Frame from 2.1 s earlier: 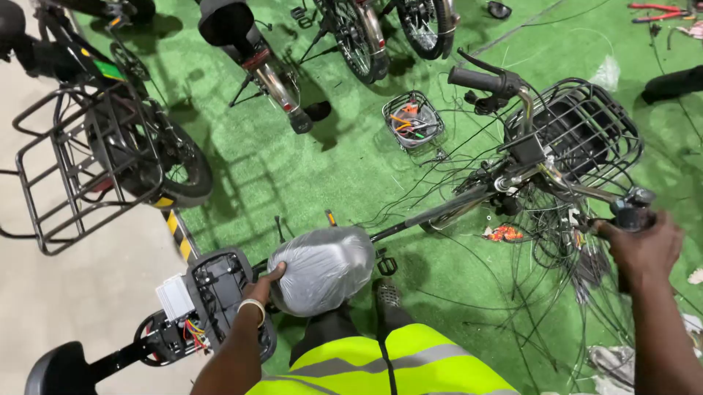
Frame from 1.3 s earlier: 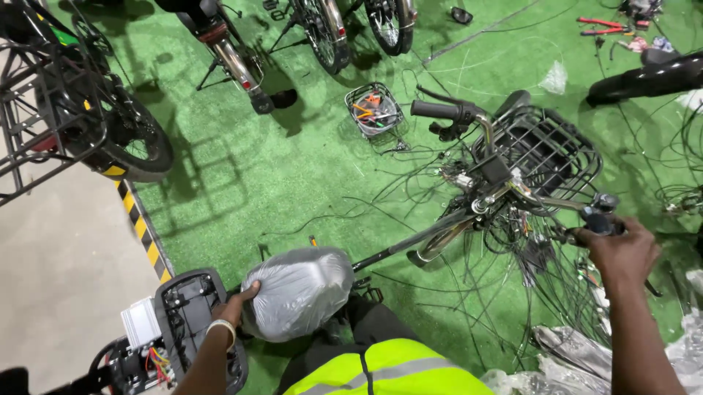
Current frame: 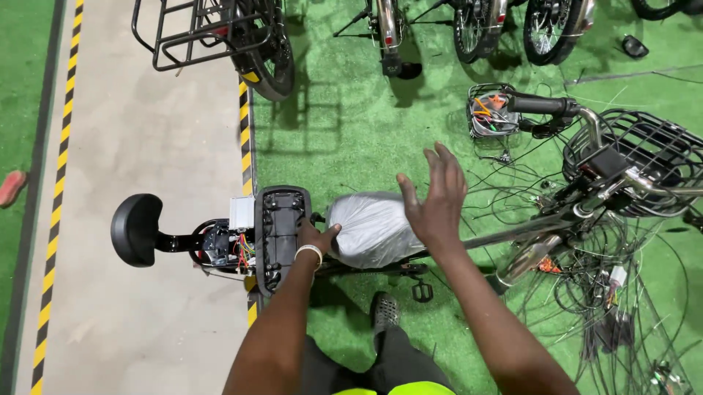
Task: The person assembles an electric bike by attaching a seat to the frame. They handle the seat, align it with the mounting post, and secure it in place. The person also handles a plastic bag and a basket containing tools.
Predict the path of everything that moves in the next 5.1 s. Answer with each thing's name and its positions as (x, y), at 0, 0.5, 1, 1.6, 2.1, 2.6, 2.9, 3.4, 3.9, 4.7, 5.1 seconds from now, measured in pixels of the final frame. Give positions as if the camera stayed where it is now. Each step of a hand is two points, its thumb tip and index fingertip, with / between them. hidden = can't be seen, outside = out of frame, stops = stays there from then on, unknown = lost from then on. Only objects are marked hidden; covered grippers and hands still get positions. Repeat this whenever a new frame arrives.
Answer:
black e-bike with plastic-wrapped saddle and front basket: (390, 233) (405, 226) (394, 222) (394, 222) (394, 222) (394, 222) (394, 222) (394, 222) (394, 222) (394, 222) hidden
left hand: (333, 223)/(314, 220) (335, 239)/(329, 215) (266, 226)/(268, 209) (281, 243)/(279, 246) (283, 235)/(298, 229) (315, 103)/(324, 82) (336, 83)/(352, 58) (377, 94)/(398, 63) (381, 39)/(387, 22) (368, 59)/(364, 56) (429, 83)/(422, 70)
right hand: (400, 177)/(426, 152) (382, 219)/(405, 201) (371, 218)/(401, 211) (300, 245)/(288, 240) unknown

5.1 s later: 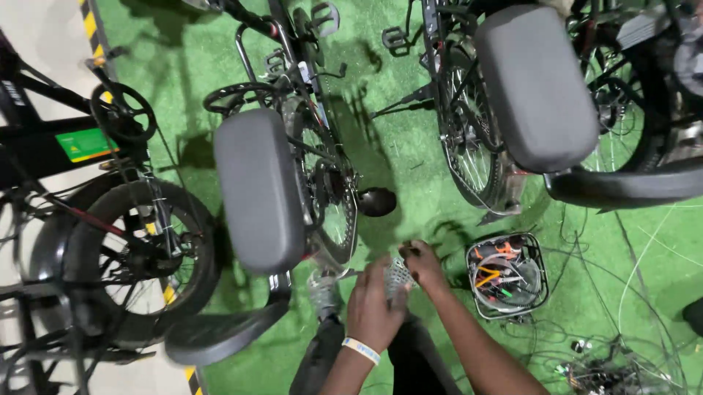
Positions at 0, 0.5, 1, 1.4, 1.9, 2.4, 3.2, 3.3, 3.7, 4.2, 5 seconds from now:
black oval backrest cover: (376, 202) (375, 213) (398, 205) (400, 271) (316, 352) (264, 334) (266, 329) (261, 327) (261, 324) (267, 313) (259, 308)
left hand: (403, 288)/(390, 260) (394, 253)/(381, 236) (394, 261)/(381, 241) (389, 278)/(396, 257) (336, 326)/(337, 306) (290, 301)/(263, 281) (278, 297)/(260, 287) (275, 298)/(255, 283) (280, 290)/(261, 285) (279, 284)/(260, 273) (282, 271)/(264, 265)
right hand: (398, 247)/(398, 250) (388, 230)/(384, 220) (422, 223)/(417, 219) (437, 275)/(436, 273) (395, 301)/(395, 272) (350, 290)/(369, 251) (358, 285)/(378, 244) (356, 285)/(376, 244) (352, 288)/(376, 243) (348, 274)/(377, 238) (315, 281)/(321, 260)

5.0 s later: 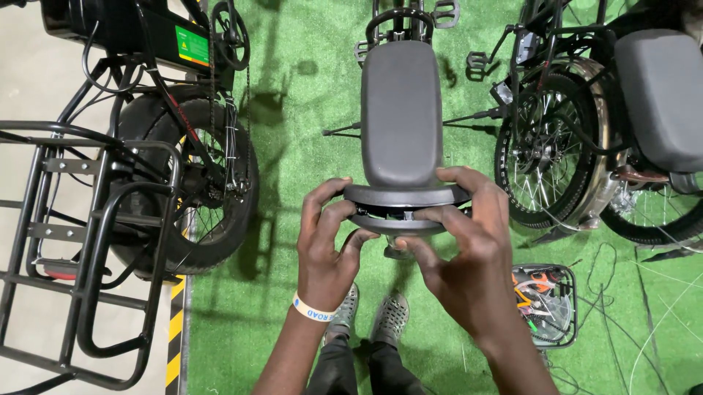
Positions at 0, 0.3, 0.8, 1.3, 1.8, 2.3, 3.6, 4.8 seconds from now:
black oval backrest cover: (400, 223) (400, 224) (399, 226) (396, 229) (403, 228) (416, 228) (410, 228) (411, 238)
left hand: (372, 221)/(359, 208) (373, 221)/(359, 207) (370, 223)/(348, 210) (378, 236)/(345, 210) (381, 231)/(373, 220) (397, 231)/(372, 219) (324, 178)/(357, 202) (350, 192)/(378, 219)
right hand: (405, 239)/(422, 217) (395, 238)/(414, 221) (391, 237)/(414, 225) (390, 244)/(427, 222) (389, 241)/(431, 221) (479, 222)/(486, 199) (494, 204)/(472, 203) (478, 205)/(447, 220)

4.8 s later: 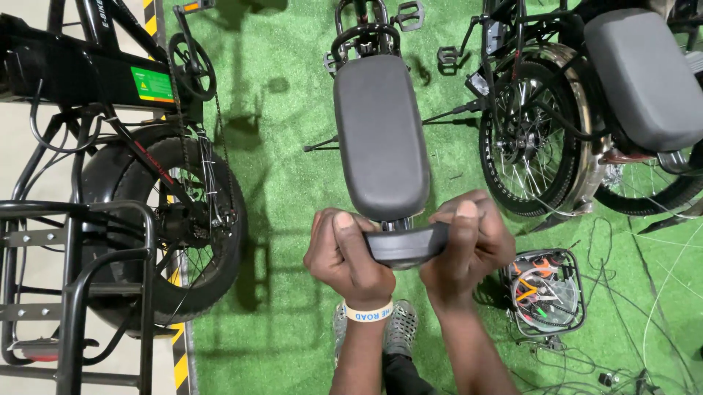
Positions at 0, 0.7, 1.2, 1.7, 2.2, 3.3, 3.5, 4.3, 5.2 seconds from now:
black oval backrest cover: (406, 249) (380, 234) outside outside outside hidden hidden hidden hidden
black wire basket of tools: (544, 292) (544, 292) (544, 292) (544, 292) (490, 291) (427, 288) (422, 291) (488, 306) (464, 305)
left hand: (337, 214)/(369, 236) (313, 221)/(331, 220) (393, 292)/(393, 288) (445, 291)/(443, 292) (430, 269)/(429, 271) (417, 255)/(404, 244) (427, 255)/(410, 246) (513, 269)/(493, 254) (490, 283)/(457, 280)
right hand: (469, 208)/(440, 226) (449, 200)/(416, 215) (487, 323)/(476, 333) (489, 353)/(478, 359) (491, 330)/(480, 331) unknown

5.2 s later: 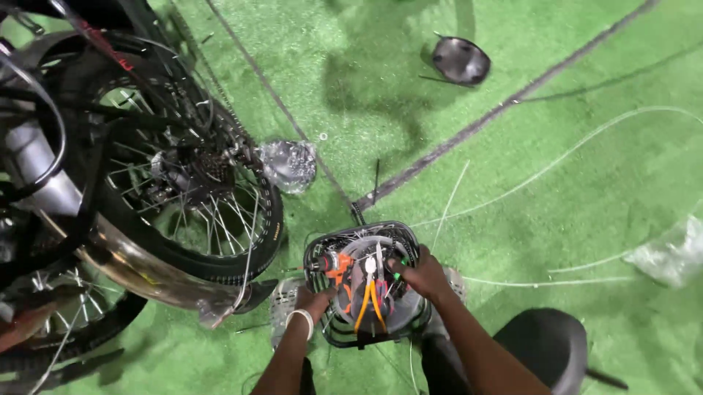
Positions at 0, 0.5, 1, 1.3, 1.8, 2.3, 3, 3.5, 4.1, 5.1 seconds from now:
black wire basket of tools: (367, 284) (400, 292) (393, 286) stops
black oval backrest cover: (288, 165) (288, 165) (293, 161) (321, 168) (239, 348) outside outside outside outside outside
clear plastic bag: (288, 165) (288, 165) (293, 162) (324, 166) (251, 337) outside outside outside outside outside
left hand: (336, 284)/(312, 286) (336, 245)/(327, 248) (325, 203)/(332, 178) (343, 172)/(342, 167) (309, 279)/(299, 265) (238, 390)/(234, 380) outside outside outside outside
right hand: (384, 257)/(418, 245) (408, 237)/(424, 226) (362, 208)/(367, 201) (369, 212)/(374, 205) (372, 237)/(380, 219) (292, 315)/(288, 302) (257, 344)/(249, 340) (259, 317)/(249, 316) outside/(173, 373) outside

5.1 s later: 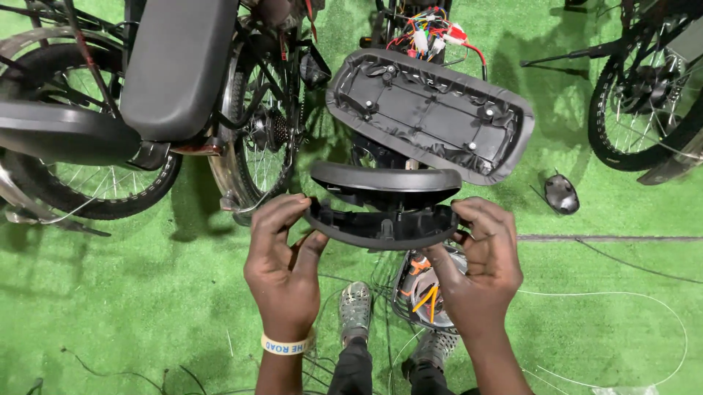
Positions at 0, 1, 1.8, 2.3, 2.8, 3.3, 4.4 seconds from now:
black oval backrest cover: (381, 228) (378, 209) (382, 208) (383, 210) (384, 216) (383, 210) (384, 206)
left hand: (322, 231)/(305, 203) (315, 204)/(302, 179) (317, 202)/(306, 179) (320, 207)/(307, 181) (320, 211)/(308, 190) (318, 209)/(307, 187) (305, 202)/(304, 174)
right hand: (428, 241)/(457, 209) (422, 227)/(459, 202) (421, 225)/(458, 198) (436, 226)/(470, 213) (431, 222)/(462, 204) (428, 216)/(464, 204) (428, 216)/(465, 207)

